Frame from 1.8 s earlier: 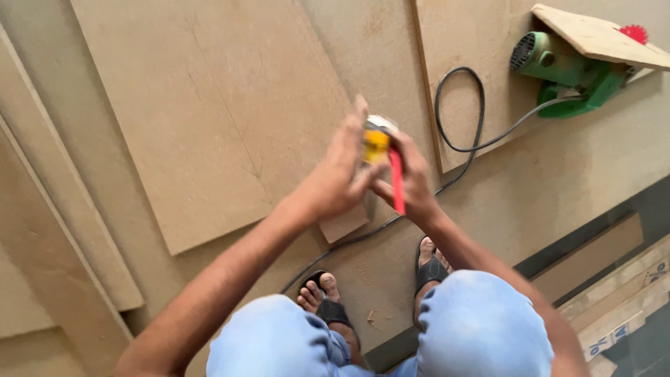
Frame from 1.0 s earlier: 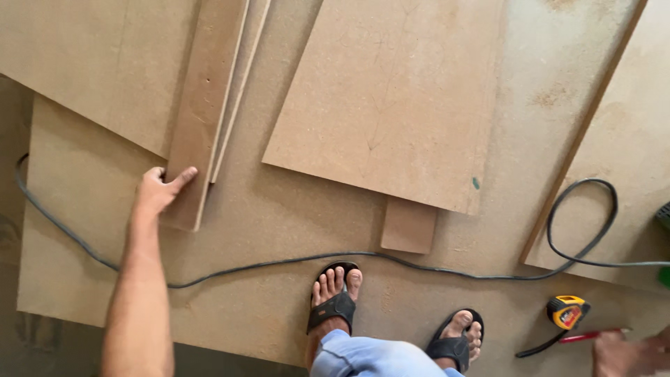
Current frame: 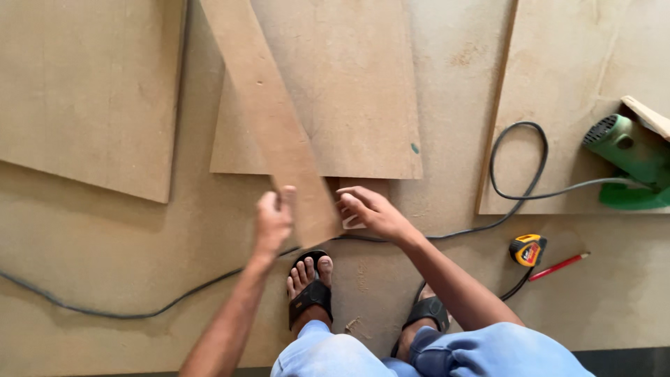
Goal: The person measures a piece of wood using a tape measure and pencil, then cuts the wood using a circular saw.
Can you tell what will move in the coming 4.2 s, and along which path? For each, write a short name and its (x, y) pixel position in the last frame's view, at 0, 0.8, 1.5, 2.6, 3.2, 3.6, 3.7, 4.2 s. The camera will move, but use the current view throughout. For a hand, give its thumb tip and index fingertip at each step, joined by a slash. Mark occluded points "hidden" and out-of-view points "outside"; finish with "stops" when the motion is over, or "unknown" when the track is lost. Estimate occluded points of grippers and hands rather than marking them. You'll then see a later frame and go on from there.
long narrow wooden strip: (262, 94) (346, 90) (356, 142) (334, 123) (323, 16) outside outside outside
black power cord: (434, 237) (434, 237) (441, 246) (370, 81) (391, 76) stops
left hand: (292, 190)/(283, 211) (343, 204)/(332, 176) (349, 212)/(345, 197) (325, 84)/(319, 71) (344, 68)/(333, 10) outside outside outside
right hand: (349, 199)/(342, 195) (364, 230)/(371, 228) (397, 271)/(396, 255) (410, 81)/(417, 65) (416, 39)/(427, 8) outside outside (418, 0)/outside

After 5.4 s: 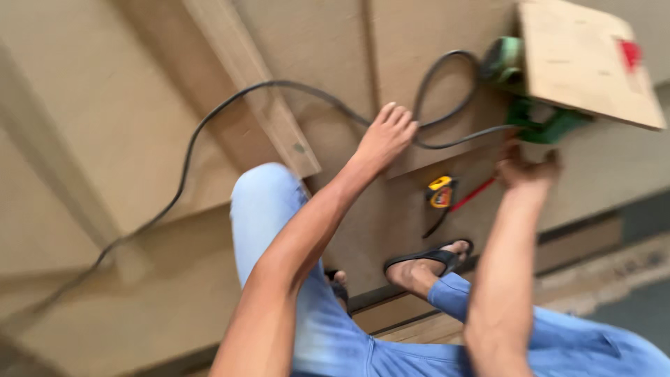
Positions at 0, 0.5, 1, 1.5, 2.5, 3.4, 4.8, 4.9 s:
long narrow wooden strip: (188, 58) (188, 58) (188, 58) (240, 76) (244, 62) (250, 70) (216, 34) (214, 31)
green circular saw with wooden base plate: (560, 75) (573, 93) (530, 94) (364, 121) (337, 139) (357, 130) (329, 126) (327, 122)
black power cord: (361, 119) (357, 132) (192, 352) (140, 219) stops
left hand: (411, 136)/(420, 116) (409, 204)/(399, 199) (253, 371)/(249, 374) (265, 115)/(233, 46) (271, 114)/(235, 36) (271, 113)/(238, 43) (270, 121)/(236, 44) (270, 120)/(235, 44)
right hand: (553, 147)/(523, 134) (586, 137)/(578, 123) (592, 115)/(566, 97) (370, 141)/(373, 138) (328, 166)/(335, 163) (345, 157)/(355, 156) (322, 153)/(329, 152) (319, 147)/(327, 147)

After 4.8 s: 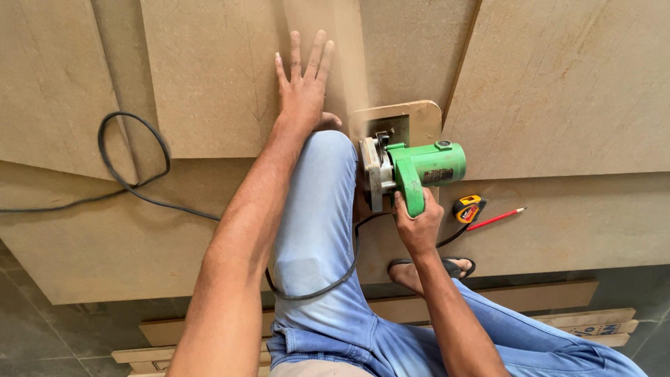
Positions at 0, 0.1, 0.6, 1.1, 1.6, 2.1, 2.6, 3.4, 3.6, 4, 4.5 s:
long narrow wooden strip: (311, 26) (310, 22) (307, 14) (309, 10) (310, 5) (313, 6) (307, 5) (306, 9) (309, 7) outside outside
green circular saw with wooden base plate: (406, 162) (406, 158) (405, 126) (406, 86) (404, 60) (402, 75) (404, 26) outside outside (402, 23) outside
left hand: (336, 131)/(327, 42) (336, 130)/(327, 41) (337, 129)/(328, 40) (338, 124)/(330, 37) (336, 122)/(330, 38) (323, 58)/outside (326, 46)/outside (325, 44)/outside (325, 45)/outside (327, 20)/outside outside
right hand: (397, 192)/(404, 192) (396, 186)/(403, 187) (394, 152)/(400, 155) (393, 107)/(399, 108) (393, 74)/(398, 76) (390, 100)/(397, 104) (393, 52)/(397, 56) outside (394, 19)/(394, 24) (391, 51)/(397, 51) (386, 31)/(394, 34)

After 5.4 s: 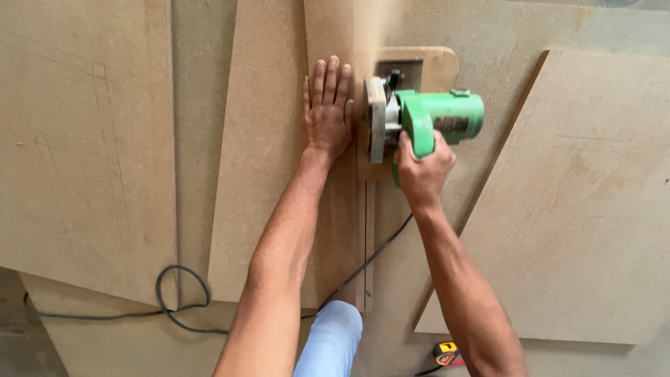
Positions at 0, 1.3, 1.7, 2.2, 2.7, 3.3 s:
long narrow wooden strip: (337, 157) (337, 129) (337, 131) (336, 131) (329, 132) (331, 152)
green circular saw with wooden base plate: (417, 113) (421, 55) (426, 21) outside outside (513, 150)
left hand: (349, 98)/(346, 67) (350, 77)/(349, 38) (351, 76)/(348, 37) (350, 76)/(348, 38) (347, 77)/(345, 40) (345, 92)/(345, 54)
right hand: (404, 135)/(406, 138) (406, 77)/(411, 81) (411, 41)/(415, 47) outside (461, 11)/(458, 14) (542, 198)/(527, 173)

